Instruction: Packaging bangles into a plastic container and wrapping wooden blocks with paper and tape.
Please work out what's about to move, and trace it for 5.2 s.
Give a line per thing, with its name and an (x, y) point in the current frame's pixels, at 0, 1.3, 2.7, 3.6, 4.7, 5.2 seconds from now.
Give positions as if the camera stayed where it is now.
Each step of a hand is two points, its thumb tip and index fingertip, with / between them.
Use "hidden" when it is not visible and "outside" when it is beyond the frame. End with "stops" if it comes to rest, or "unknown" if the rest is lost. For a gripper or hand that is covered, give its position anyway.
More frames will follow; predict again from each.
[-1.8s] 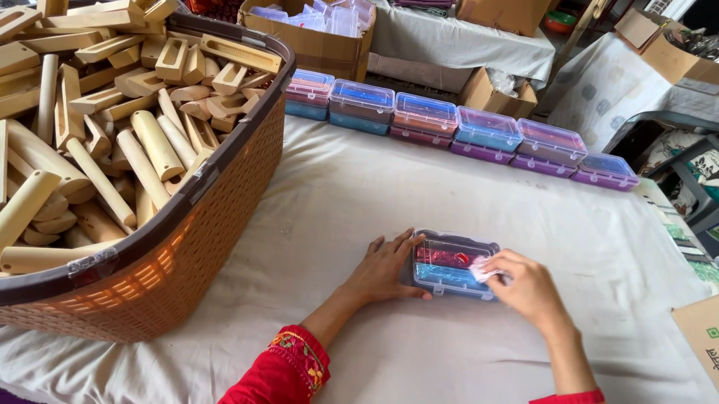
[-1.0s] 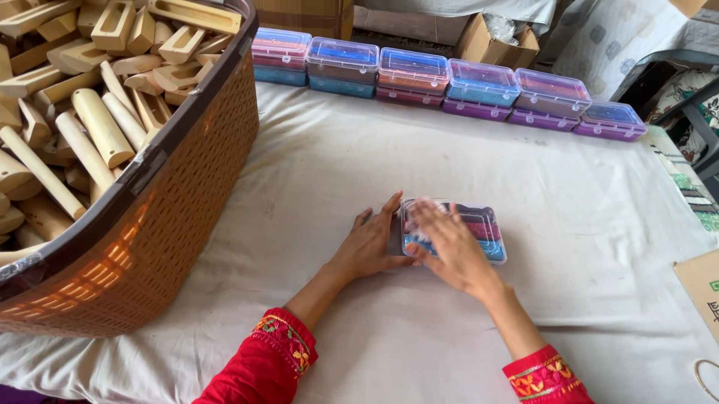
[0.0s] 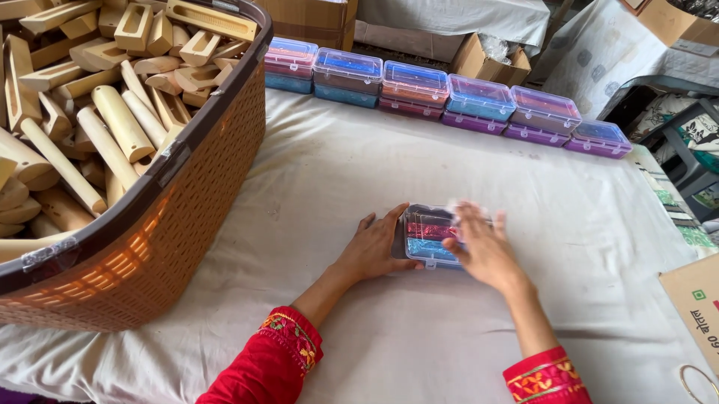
clear-lidded blue plastic bangle box: (447, 237) (449, 239) (450, 250) (448, 243) (453, 222) (525, 190)
small crumpled white cloth: (464, 211) (471, 220) (426, 235) hidden (399, 246) (403, 253)
left hand: (422, 273)/(402, 204) (421, 271)/(400, 204) (414, 249)/(427, 225) (414, 276)/(424, 233) (418, 246)/(412, 196) (410, 255)/(409, 247)
right hand: (440, 243)/(458, 203) (456, 243)/(473, 208) (433, 239)/(432, 226) (426, 287)/(431, 217) (457, 246)/(455, 215) (523, 219)/(521, 192)

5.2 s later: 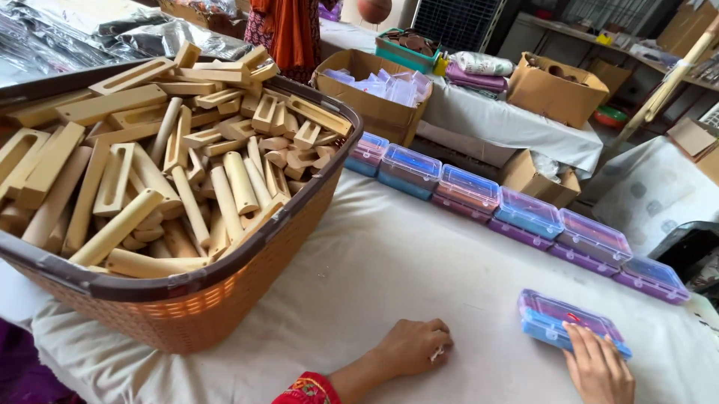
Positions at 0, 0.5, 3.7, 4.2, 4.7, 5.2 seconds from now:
clear-lidded blue plastic bangle box: (573, 323) (598, 341) (626, 296) stops
small crumpled white cloth: (438, 353) (434, 358) (450, 363) (463, 332) (472, 308) (456, 327)
left hand: (446, 358)/(445, 350) (444, 359)/(444, 351) (457, 354)/(459, 349) (460, 360)/(454, 335) (439, 321)/(425, 290) (296, 372)/(327, 335)
right hand: (566, 353)/(568, 324) (584, 361)/(584, 334) unknown

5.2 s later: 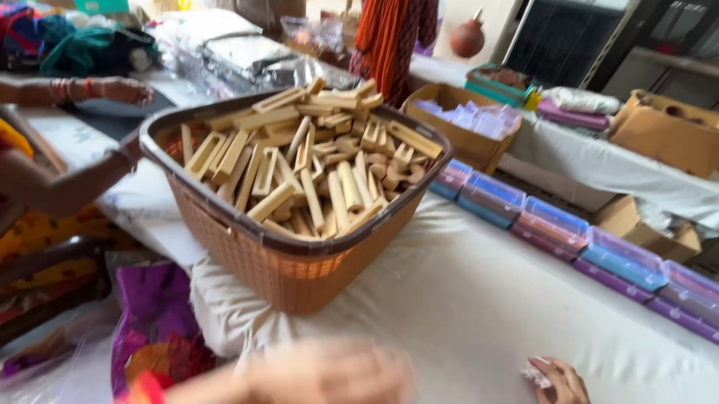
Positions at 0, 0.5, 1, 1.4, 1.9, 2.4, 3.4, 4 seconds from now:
small crumpled white cloth: (536, 376) (560, 398) (559, 395) (562, 403) (558, 389) outside outside (542, 389)
wooden block with two end holes: (267, 117) (267, 117) (270, 112) (253, 146) (266, 141) (630, 359) (512, 325) (512, 325)
left hand: (379, 372)/(409, 348) (260, 106)/(250, 94) (256, 117)/(254, 105) (261, 153)/(233, 145) (264, 159)/(236, 120) (570, 355)/(579, 329) (538, 397)/(552, 350) outside/(549, 343)
right hand: (541, 386)/(536, 364) (565, 397)/(560, 377) (565, 401)/(560, 384) outside/(559, 389) (562, 403)/(556, 375) outside/(624, 403) outside/(650, 397) outside/(547, 385)

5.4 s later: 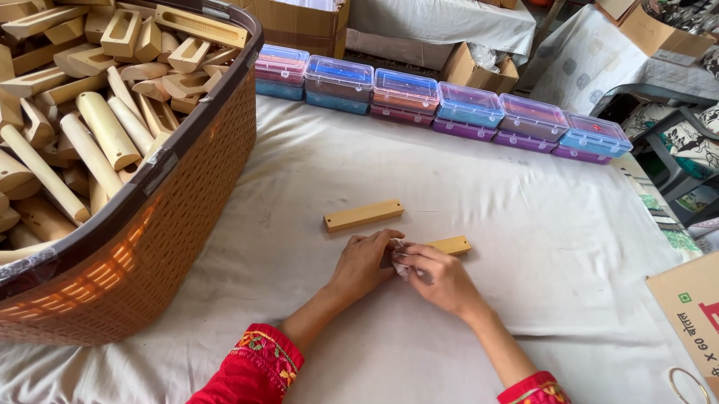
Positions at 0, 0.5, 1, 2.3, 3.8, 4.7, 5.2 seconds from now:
small crumpled white cloth: (401, 257) (400, 259) (435, 245) (442, 246) (408, 251) (446, 240) (457, 245)
left hand: (398, 271)/(399, 235) (398, 271)/(398, 227) (399, 271)/(395, 224) (404, 264)/(393, 246) (401, 263)/(396, 250) stops
right hand: (413, 270)/(405, 259) (412, 272)/(403, 261) (443, 258)/(435, 247) (450, 255)/(441, 243) (417, 258)/(408, 244) (447, 258)/(441, 249) (452, 254)/(450, 249)

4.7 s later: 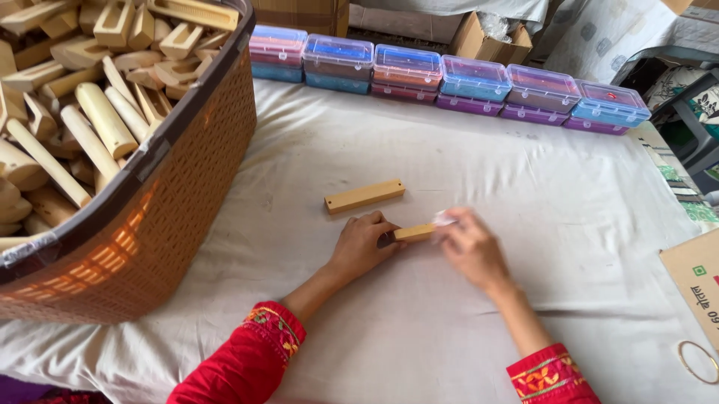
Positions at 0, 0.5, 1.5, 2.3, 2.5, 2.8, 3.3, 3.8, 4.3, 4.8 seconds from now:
small crumpled white cloth: (445, 221) (456, 226) (449, 224) (429, 241) (455, 229) (438, 234) (438, 241) (440, 234) (437, 235) (432, 241)
left hand: (402, 247)/(398, 236) (403, 248)/(397, 236) (401, 243)/(394, 235) (405, 258)/(404, 217) stops
right hand: (446, 239)/(440, 231) (452, 235)/(449, 230) (455, 227)/(449, 216) (428, 244)/(426, 234) (448, 237)/(446, 228) (443, 238)/(435, 227) (439, 242)/(433, 233) (440, 240)/(442, 220) (440, 237)/(444, 217) (434, 240)/(429, 228)

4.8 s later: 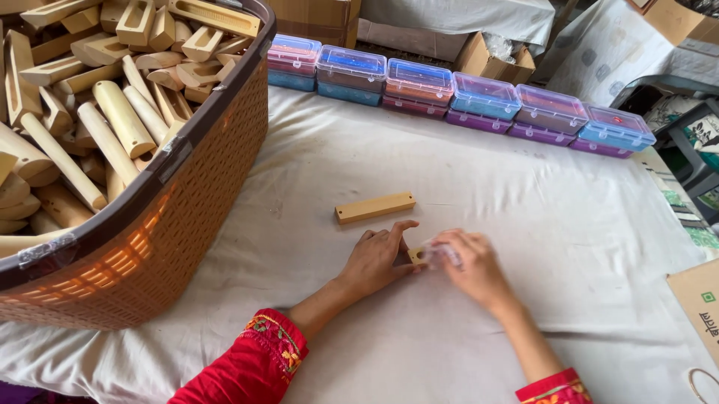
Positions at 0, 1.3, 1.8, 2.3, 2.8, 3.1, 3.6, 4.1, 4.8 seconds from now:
small crumpled white cloth: (442, 254) (427, 256) (428, 251) (413, 254) (422, 249) (454, 242) (429, 240) (415, 250) (454, 239)
right hand: (443, 253)/(439, 241) (434, 258)/(427, 252) (436, 258)/(430, 250) (432, 261)/(421, 249) (432, 258)/(423, 247) (449, 250)/(443, 242) (439, 250)/(431, 236) (435, 260)/(422, 249) (459, 244)/(450, 232)

